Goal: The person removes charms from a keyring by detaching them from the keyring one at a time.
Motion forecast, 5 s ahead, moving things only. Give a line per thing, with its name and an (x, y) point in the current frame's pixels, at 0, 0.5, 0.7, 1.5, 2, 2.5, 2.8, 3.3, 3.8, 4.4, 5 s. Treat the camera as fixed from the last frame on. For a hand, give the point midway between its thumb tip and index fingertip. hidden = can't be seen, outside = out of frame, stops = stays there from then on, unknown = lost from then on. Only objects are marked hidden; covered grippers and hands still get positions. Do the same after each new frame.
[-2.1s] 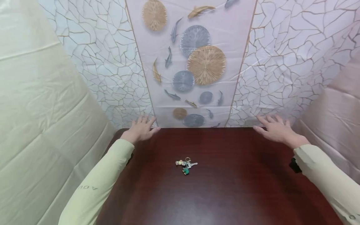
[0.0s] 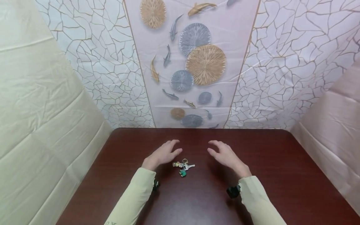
keyring with key and colorful charms: (183, 167) (183, 167) (183, 167) (183, 168) (183, 168) (184, 168) (185, 168) (189, 163) (194, 151) (197, 146) (194, 147)
left hand: (184, 145) (185, 156) (185, 159) (186, 163) (186, 163) (185, 166) (187, 164) (193, 157) (198, 146) (200, 140) (199, 139)
right hand: (212, 145) (197, 159) (192, 164) (187, 166) (189, 166) (192, 165) (193, 164) (198, 156) (202, 145) (203, 141) (199, 142)

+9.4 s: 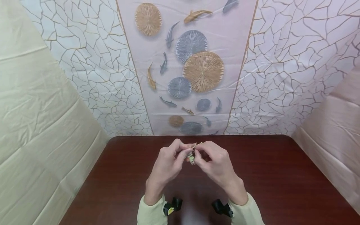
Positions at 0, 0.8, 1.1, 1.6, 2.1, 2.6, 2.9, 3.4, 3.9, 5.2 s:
left hand: (193, 150) (200, 150) (200, 150) (203, 151) (200, 150) stops

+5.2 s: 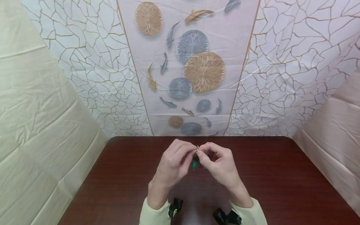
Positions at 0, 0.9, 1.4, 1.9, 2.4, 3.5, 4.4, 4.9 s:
left hand: (200, 150) (204, 151) (204, 150) (201, 148) (205, 155) (205, 158) stops

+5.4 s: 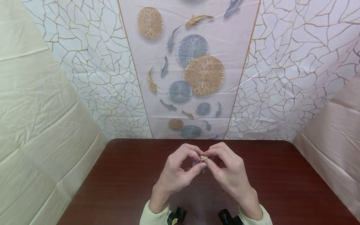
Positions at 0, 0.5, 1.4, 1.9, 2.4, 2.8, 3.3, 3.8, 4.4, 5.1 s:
keyring with key and colorful charms: (202, 162) (201, 165) (199, 171) (198, 173) (196, 173) (197, 176) (194, 180) (194, 178) (197, 177) (197, 175)
left hand: (205, 162) (205, 164) (204, 167) (205, 164) (202, 160) (202, 165) (199, 169) (199, 166) (202, 164) (203, 164)
right hand: (208, 155) (207, 156) (206, 165) (207, 165) (207, 163) (205, 166) (202, 170) (202, 170) (204, 168) (205, 168)

